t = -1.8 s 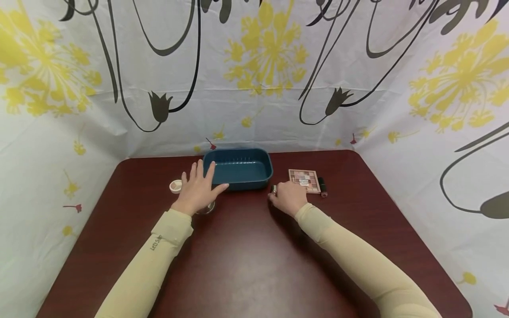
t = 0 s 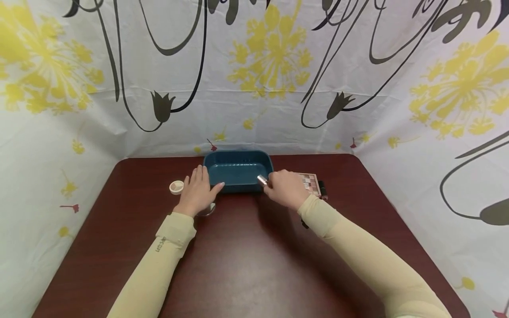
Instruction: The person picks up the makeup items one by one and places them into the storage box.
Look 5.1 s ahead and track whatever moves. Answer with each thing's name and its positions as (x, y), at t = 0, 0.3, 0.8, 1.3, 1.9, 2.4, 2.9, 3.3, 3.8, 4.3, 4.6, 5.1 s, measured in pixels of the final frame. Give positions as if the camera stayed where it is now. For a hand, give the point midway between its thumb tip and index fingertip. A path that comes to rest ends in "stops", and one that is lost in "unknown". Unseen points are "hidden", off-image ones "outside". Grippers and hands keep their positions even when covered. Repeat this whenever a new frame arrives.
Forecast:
silver lipstick tube: (264, 181) (261, 170) (251, 164) (249, 174) (252, 172) (252, 167) stops
right hand: (275, 189) (271, 176) (259, 169) (258, 174) (260, 172) (260, 167) (260, 163) (258, 163) (257, 163) (257, 162) (267, 158) (289, 155)

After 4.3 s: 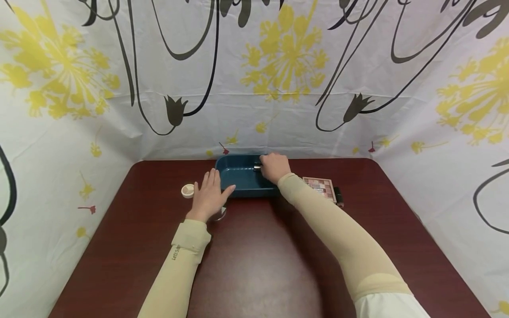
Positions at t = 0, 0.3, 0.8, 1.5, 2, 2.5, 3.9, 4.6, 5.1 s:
black makeup tube: (339, 197) (339, 197) (339, 197) (339, 197) (339, 197) (336, 191) (313, 167) (269, 160) (245, 167)
right hand: (269, 166) (280, 162) (302, 160) (332, 178) (340, 190) (341, 193) (319, 170) (273, 160) (249, 167)

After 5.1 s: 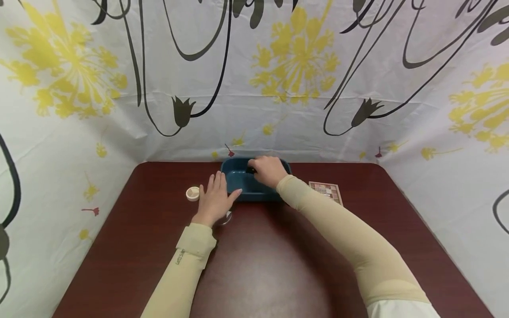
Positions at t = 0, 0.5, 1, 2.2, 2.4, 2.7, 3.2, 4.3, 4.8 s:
black makeup tube: (253, 170) (246, 176) stops
right hand: (255, 170) (248, 174) (246, 175) (247, 170) (247, 171) (248, 172) (252, 170) (287, 166) (303, 175)

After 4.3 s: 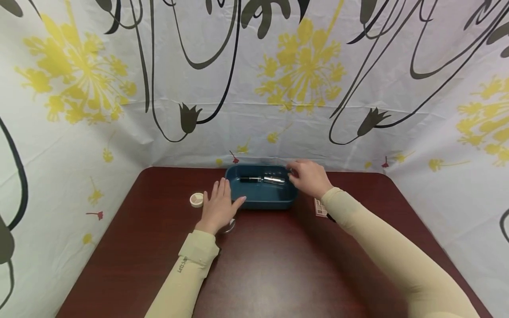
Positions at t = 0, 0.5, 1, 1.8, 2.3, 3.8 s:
pink eyeshadow palette: (321, 208) (321, 208) (321, 208) (321, 208) (329, 201) (324, 190)
right hand: (291, 173) (308, 183) (320, 194) (325, 206) (326, 205) (322, 190)

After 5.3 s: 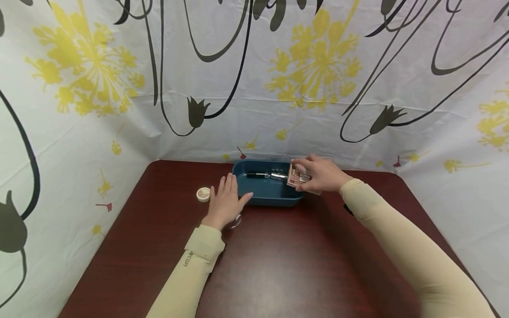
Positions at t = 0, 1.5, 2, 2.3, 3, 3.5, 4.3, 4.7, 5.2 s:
pink eyeshadow palette: (303, 178) (280, 187) stops
right hand: (298, 176) (276, 186) (275, 189) (275, 189) (276, 190) (278, 191) (274, 186) (274, 182) (275, 176)

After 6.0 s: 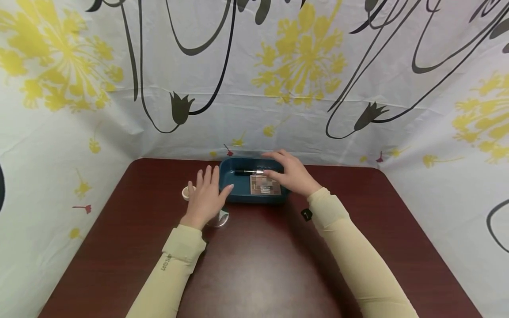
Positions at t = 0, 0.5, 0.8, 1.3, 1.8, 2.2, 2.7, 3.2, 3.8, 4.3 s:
right hand: (267, 164) (275, 165) (279, 167) (281, 172) (281, 173) (284, 174) (286, 176) unknown

